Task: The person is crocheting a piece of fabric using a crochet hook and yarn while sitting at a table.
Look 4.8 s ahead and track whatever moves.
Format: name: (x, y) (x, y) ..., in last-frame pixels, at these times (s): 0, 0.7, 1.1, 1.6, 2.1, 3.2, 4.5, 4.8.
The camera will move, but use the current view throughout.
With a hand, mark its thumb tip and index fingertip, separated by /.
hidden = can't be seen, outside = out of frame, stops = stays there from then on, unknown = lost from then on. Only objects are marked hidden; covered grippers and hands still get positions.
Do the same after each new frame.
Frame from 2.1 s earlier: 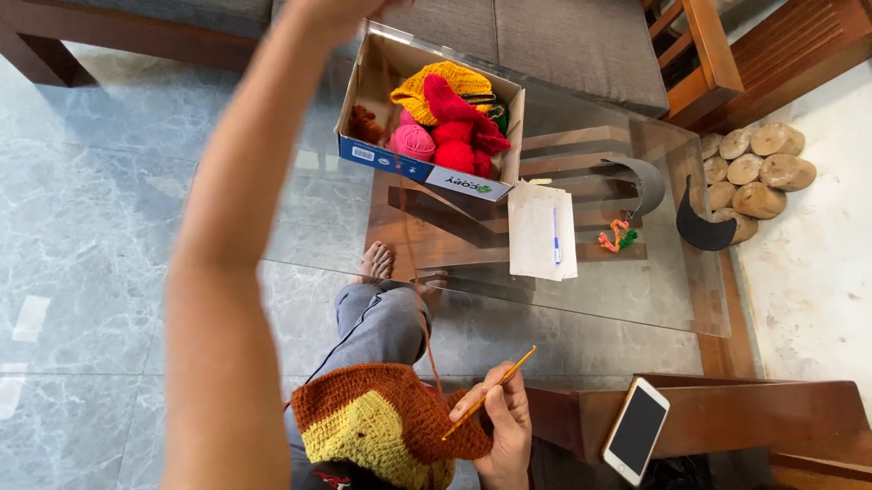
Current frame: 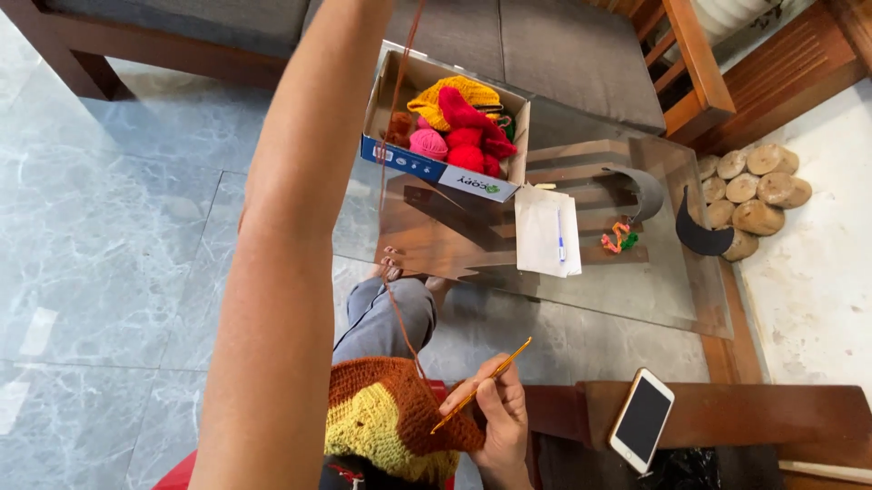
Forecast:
orange crochet hook: (482, 385) (466, 417) (472, 429) (456, 479) (446, 466) outside outside (464, 479)
brown and yellow crocheted piece: (392, 419) (380, 480) outside outside outside outside outside outside
brown yarn strand: (383, 231) (335, 274) (258, 399) (281, 392) (277, 393) (266, 428) (281, 376) (268, 433)
left hand: (428, 57)/(428, 16) (335, 196)/(356, 133) outside/(438, 409) outside (366, 476)/(372, 478) outside (377, 439)/(374, 403) outside/(366, 463)
right hand: (487, 379)/(478, 381) (471, 413)/(468, 413) (477, 427)/(472, 425) (452, 483)/(457, 474) (445, 466)/(447, 458) outside/(452, 488) outside/(463, 485) (468, 482)/(463, 476)

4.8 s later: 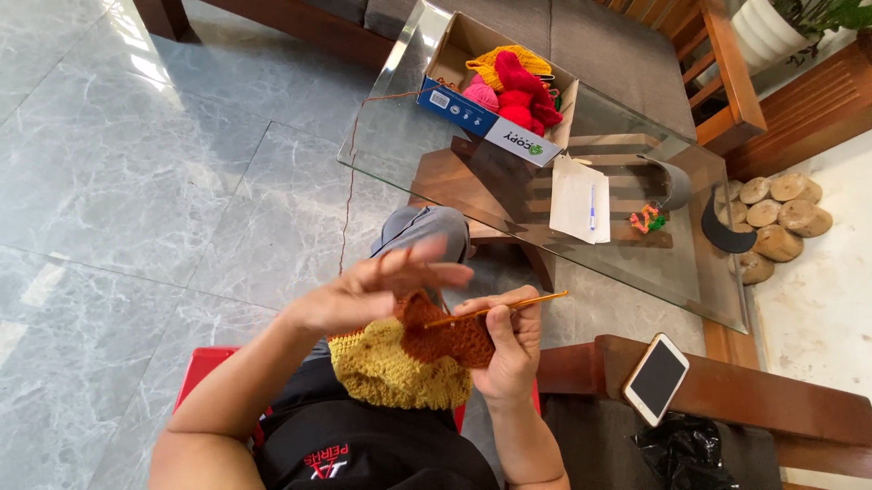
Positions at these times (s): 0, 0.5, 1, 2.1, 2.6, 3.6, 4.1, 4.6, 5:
orange crochet hook: (496, 309) (483, 323) (438, 303) (458, 316) (509, 333) (485, 315) (510, 317) (479, 347) (496, 312)
left hand: (396, 318)/(420, 258) (446, 309)/(400, 215) (445, 323)/(408, 215) (448, 330)/(431, 237) (411, 333)/(451, 272) (445, 335)/(447, 249) (428, 322)/(444, 267) (429, 322)/(441, 265) (436, 335)/(446, 293)
right hand: (500, 308)/(494, 310) (469, 316)/(476, 315) (450, 319)/(450, 321) (453, 323)/(456, 323) (513, 336)/(505, 330) (486, 321)/(483, 320) (508, 315)/(505, 313) (468, 345)/(464, 349) (501, 310)/(499, 308)

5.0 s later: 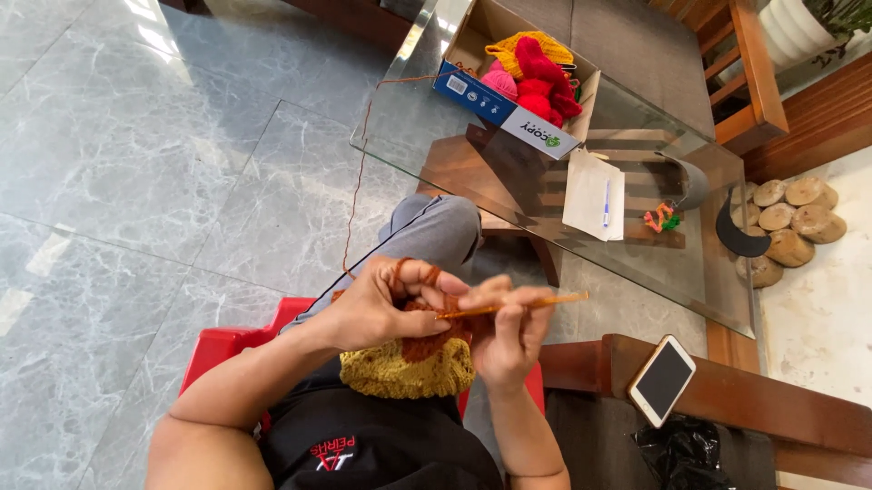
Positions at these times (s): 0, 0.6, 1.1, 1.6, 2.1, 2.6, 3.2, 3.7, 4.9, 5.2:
orange crochet hook: (511, 306) (696, 189) (500, 260) (502, 275) (512, 278) (498, 295) (479, 306) (528, 320) (528, 324) (483, 326)
brown and yellow crocheted piece: (409, 354) (498, 254) (416, 319) (414, 328) (419, 333) (416, 337) (418, 345) (417, 342) (420, 348) (418, 355)
brown yarn strand: (356, 196) (377, 151) (373, 167) (370, 170) (371, 180) (362, 184) (368, 182) stops
left hand: (449, 326)/(461, 284) (551, 211)/(585, 190) (435, 281)/(446, 265) (420, 253)/(411, 262) (431, 317)/(460, 242) (451, 316)/(456, 229) (465, 305)/(455, 232) (437, 304)/(458, 256) (449, 347)/(460, 225) (462, 317)/(437, 220)
right hand: (516, 304)/(514, 302) (684, 186)/(684, 178) (502, 253)/(502, 261) (507, 270)/(504, 276) (519, 273)/(515, 277) (493, 299)/(496, 296) (469, 299)/(471, 296) (525, 319)/(522, 322) (526, 327)/(526, 322) (480, 323)/(482, 322)

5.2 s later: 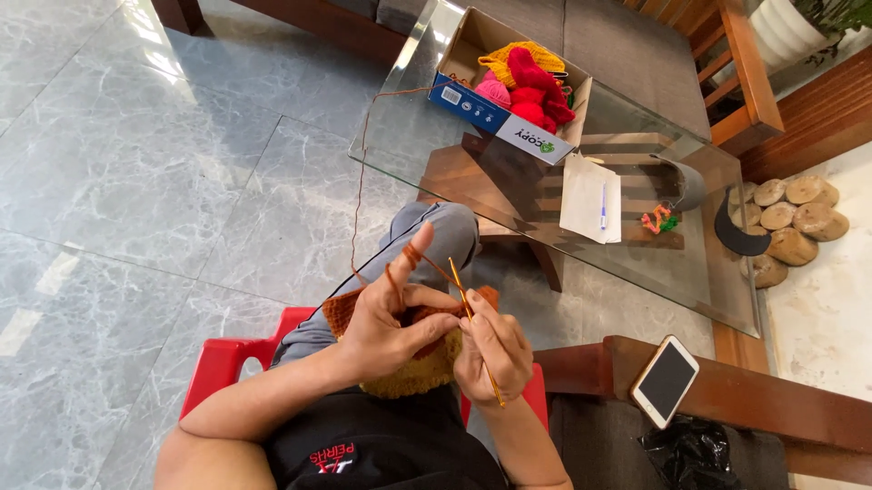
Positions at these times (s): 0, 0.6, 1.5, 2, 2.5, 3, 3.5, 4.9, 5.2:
orange crochet hook: (476, 329) (525, 330) (491, 319) (507, 295) (509, 304) (486, 357) (464, 328) (502, 351) (519, 330)
left hand: (455, 321)/(427, 228) (432, 330)/(455, 252) (454, 325)/(458, 251) (437, 332)/(460, 268) (432, 324)/(455, 281) (435, 299)/(449, 274) (440, 309)/(448, 261) (431, 318)/(423, 214) (432, 305)/(432, 221)
right hand: (472, 327)/(474, 326) (520, 330)/(518, 329) (484, 316)/(486, 312) (514, 294)/(507, 295) (514, 304)/(509, 304) (463, 336)/(465, 332) (453, 329)/(457, 324) (492, 344)/(492, 343) (521, 333)/(521, 328)

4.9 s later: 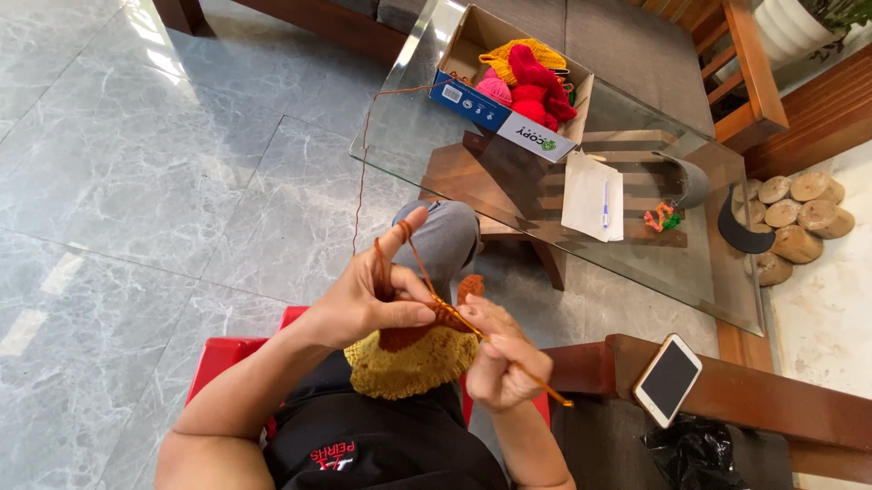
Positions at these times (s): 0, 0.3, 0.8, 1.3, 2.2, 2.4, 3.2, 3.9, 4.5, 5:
orange crochet hook: (501, 350) (519, 329) (460, 326) (509, 343) (500, 304) (508, 301) (507, 351) (504, 338) (473, 333) (537, 323)
left hand: (430, 317)/(423, 213) (432, 304)/(432, 220) (448, 319)/(424, 221) (421, 313)/(446, 234) (437, 317)/(443, 236) (434, 313)/(448, 244) (429, 303)/(440, 256) (447, 327)/(411, 201) (449, 333)/(428, 221) (435, 329)/(425, 216)
right hand: (491, 342)/(491, 342) (521, 331)/(520, 326) (464, 335)/(459, 327) (504, 346)/(502, 337) (502, 306)/(499, 308) (519, 300)/(511, 301) (488, 344)/(493, 343) (497, 330)/(491, 344) (476, 331)/(469, 336) (540, 326)/(542, 322)

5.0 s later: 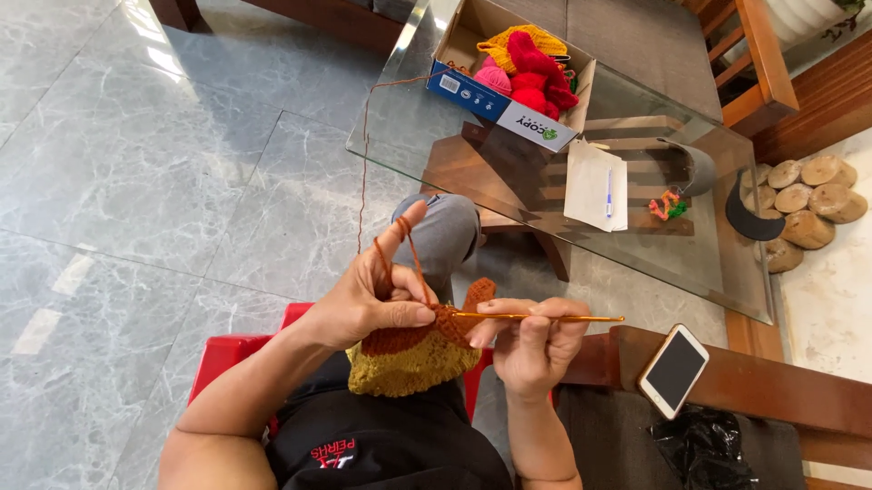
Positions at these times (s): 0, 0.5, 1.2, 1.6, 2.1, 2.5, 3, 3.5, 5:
orange crochet hook: (537, 317) (526, 313) (531, 301) (513, 306) (467, 312) (463, 321) (464, 308) (470, 295) (520, 321)
left hand: (433, 324)/(421, 209) (441, 313)/(420, 202) (445, 310)/(426, 210) (443, 305)/(430, 224) (435, 302)/(436, 228) (438, 305)/(443, 233) (438, 305)/(444, 231) (446, 301)/(449, 243) (443, 296)/(449, 273)
right hand: (540, 320)/(541, 316) (524, 318)/(528, 312) (527, 301)/(525, 299) (506, 301)/(499, 294) (454, 298)/(446, 290) (455, 298)/(446, 293) (463, 291)/(456, 285) (465, 295)/(456, 286) (512, 323)/(498, 308)

